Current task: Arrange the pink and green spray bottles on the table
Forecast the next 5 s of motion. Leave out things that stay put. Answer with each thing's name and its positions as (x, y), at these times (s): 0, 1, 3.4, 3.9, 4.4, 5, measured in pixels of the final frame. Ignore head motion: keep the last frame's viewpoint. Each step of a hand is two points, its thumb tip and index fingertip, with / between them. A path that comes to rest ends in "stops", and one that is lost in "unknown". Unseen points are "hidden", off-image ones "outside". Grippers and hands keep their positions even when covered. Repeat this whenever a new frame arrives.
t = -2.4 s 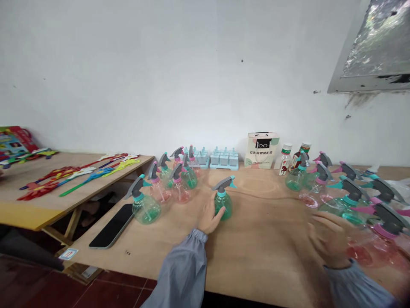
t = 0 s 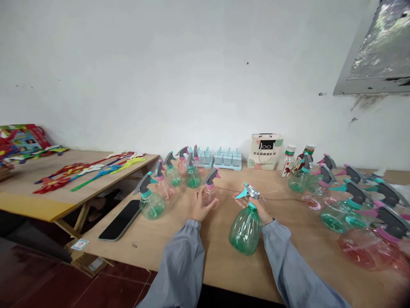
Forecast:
green spray bottle: (245, 227) (278, 199) (280, 174) stops
pink spray bottle: (209, 193) (210, 193) (251, 209) (259, 225) (257, 228) (255, 222)
green spray bottle: (193, 175) (193, 175) (191, 170) (218, 190) stops
left hand: (215, 200)/(205, 187) (216, 200)/(206, 187) (200, 174)/(186, 167) (222, 197)/(211, 186) stops
right hand: (249, 197)/(241, 191) (276, 183)/(280, 182) (250, 194)/(251, 188) (257, 192)/(246, 196) (255, 194)/(245, 197) (257, 191)/(250, 193)

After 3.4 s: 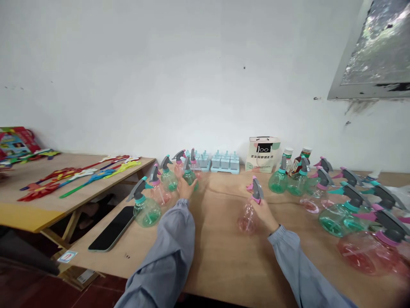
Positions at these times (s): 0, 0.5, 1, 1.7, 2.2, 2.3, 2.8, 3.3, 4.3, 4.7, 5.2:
pink spray bottle: (250, 214) (258, 231) (257, 235) (254, 228) (256, 226) (260, 228) (289, 201) hidden (289, 192) stops
green spray bottle: (188, 175) (216, 195) (216, 195) (216, 195) (216, 195) (217, 195) (216, 195) (218, 196) (244, 217) (250, 225) (248, 226)
pink spray bottle: (195, 167) (195, 167) (195, 167) (195, 167) (195, 167) (195, 167) (195, 167) (195, 167) (194, 167) (196, 178) (204, 200)
left hand: (197, 178)/(183, 172) (220, 202)/(208, 191) (220, 202)/(209, 190) (220, 202)/(209, 190) (220, 202)/(209, 190) (220, 202)/(209, 190) (221, 202)/(209, 190) (222, 203)/(211, 190) (204, 166)/(199, 159) (205, 182)/(201, 174) (212, 203)/(210, 194)
right hand: (248, 198)/(249, 192) (255, 197)/(244, 201) (253, 199)/(244, 202) (255, 195)/(248, 198) (258, 195)/(251, 196) (260, 194)/(252, 196) (292, 185)/(298, 184) unknown

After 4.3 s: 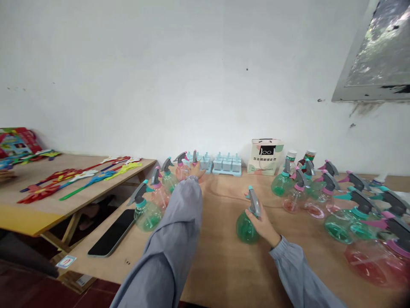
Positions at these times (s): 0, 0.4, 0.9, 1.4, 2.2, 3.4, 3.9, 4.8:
green spray bottle: (249, 222) (255, 231) (253, 233) (252, 233) (249, 231) (307, 215) (311, 217) (311, 217)
pink spray bottle: (196, 169) (199, 182) (208, 204) (208, 203) (210, 204) (212, 204) (241, 221) (255, 236)
green spray bottle: (147, 212) (147, 212) (147, 212) (147, 212) (147, 212) (147, 212) (147, 212) (189, 207)
left hand: (206, 169)/(201, 162) (207, 185)/(203, 177) (215, 208)/(212, 197) (213, 208)/(213, 197) (216, 210)/(214, 198) (218, 211)/(216, 198) (241, 235)/(245, 218) (198, 207)/(184, 198)
right hand: (245, 209)/(246, 195) (256, 206)/(247, 198) (257, 200)/(249, 204) (257, 202)/(248, 203) (254, 203)/(246, 203) (310, 200)/(320, 195) (237, 218)/(248, 196) (252, 209)/(245, 203)

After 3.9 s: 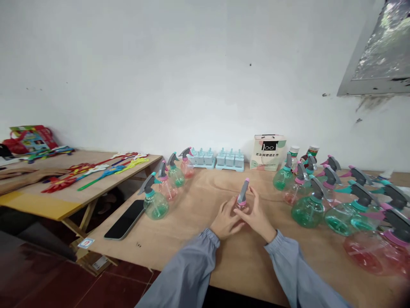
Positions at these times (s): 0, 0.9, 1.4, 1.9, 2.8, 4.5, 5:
pink spray bottle: (241, 210) (253, 223) (249, 228) (245, 231) (245, 224) (329, 234) (329, 234)
green spray bottle: (155, 202) (192, 198) (217, 193) (216, 193) (217, 194) (227, 200) (241, 208)
left hand: (241, 224)/(245, 208) (201, 199)/(188, 190) (224, 198)/(212, 190) (224, 197)/(211, 187) (224, 198)/(212, 188) (232, 206)/(222, 197) (198, 190)/(184, 185)
right hand: (237, 207)/(248, 188) (252, 199)/(245, 194) (249, 199)/(243, 199) (248, 202)/(243, 201) (252, 198)/(247, 196) (246, 209)/(255, 193) (236, 197)/(234, 185)

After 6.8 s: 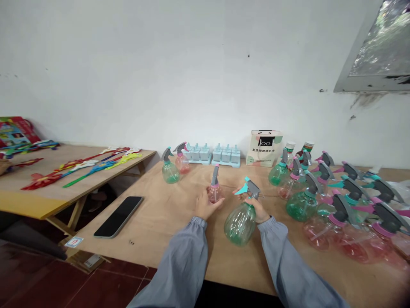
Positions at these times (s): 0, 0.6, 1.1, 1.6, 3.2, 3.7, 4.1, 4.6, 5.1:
green spray bottle: (241, 220) (242, 220) (258, 197) (259, 189) (256, 169) stops
pink spray bottle: (214, 191) (214, 191) (215, 191) (215, 191) (239, 207) (242, 213) stops
green spray bottle: (170, 169) (170, 169) (170, 169) (170, 169) (170, 168) (181, 176) (209, 191) (211, 196) (211, 195)
left hand: (223, 199)/(211, 187) (223, 199)/(212, 187) (222, 199)/(212, 188) (223, 199)/(212, 187) (180, 169)/(172, 166) (186, 173)/(178, 170) (214, 190)/(207, 184) (216, 194)/(209, 187) (217, 195)/(209, 187)
right hand: (244, 199)/(237, 196) (244, 197)/(237, 195) (254, 179)/(254, 178) (253, 191)/(269, 183) (233, 191)/(233, 186) (241, 190)/(235, 185) (242, 188)/(239, 187) (242, 190)/(241, 192) (243, 190)/(243, 190)

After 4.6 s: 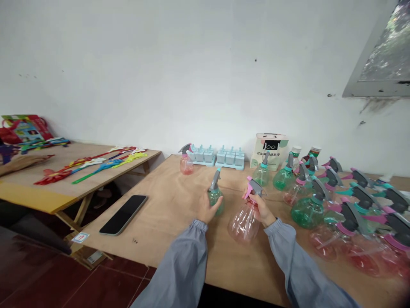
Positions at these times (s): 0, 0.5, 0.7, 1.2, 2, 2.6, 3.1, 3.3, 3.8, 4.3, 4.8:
pink spray bottle: (245, 219) (245, 218) (244, 217) (267, 193) (269, 185) stops
green spray bottle: (215, 198) (215, 197) (215, 196) (215, 196) (231, 200) (239, 207) (239, 208) (240, 208) (242, 211) (242, 212) (241, 209)
pink spray bottle: (186, 163) (186, 163) (186, 163) (186, 163) (186, 163) (186, 159) (187, 162) (194, 177) (210, 197) stops
left hand: (220, 197)/(213, 189) (221, 197)/(213, 189) (220, 197)/(214, 189) (221, 197)/(213, 189) (233, 207)/(226, 193) (192, 161)/(188, 154) (192, 160)/(190, 154) (198, 170)/(196, 165) (215, 198)/(214, 189) stops
right hand: (247, 193)/(246, 195) (248, 193)/(247, 194) (248, 192)/(246, 193) (264, 180)/(266, 184) (233, 201)/(243, 185) (234, 191)/(236, 181) (239, 195)/(233, 184) (240, 190)/(234, 182) (241, 185)/(240, 189) (242, 184)/(239, 189) (244, 181)/(243, 190)

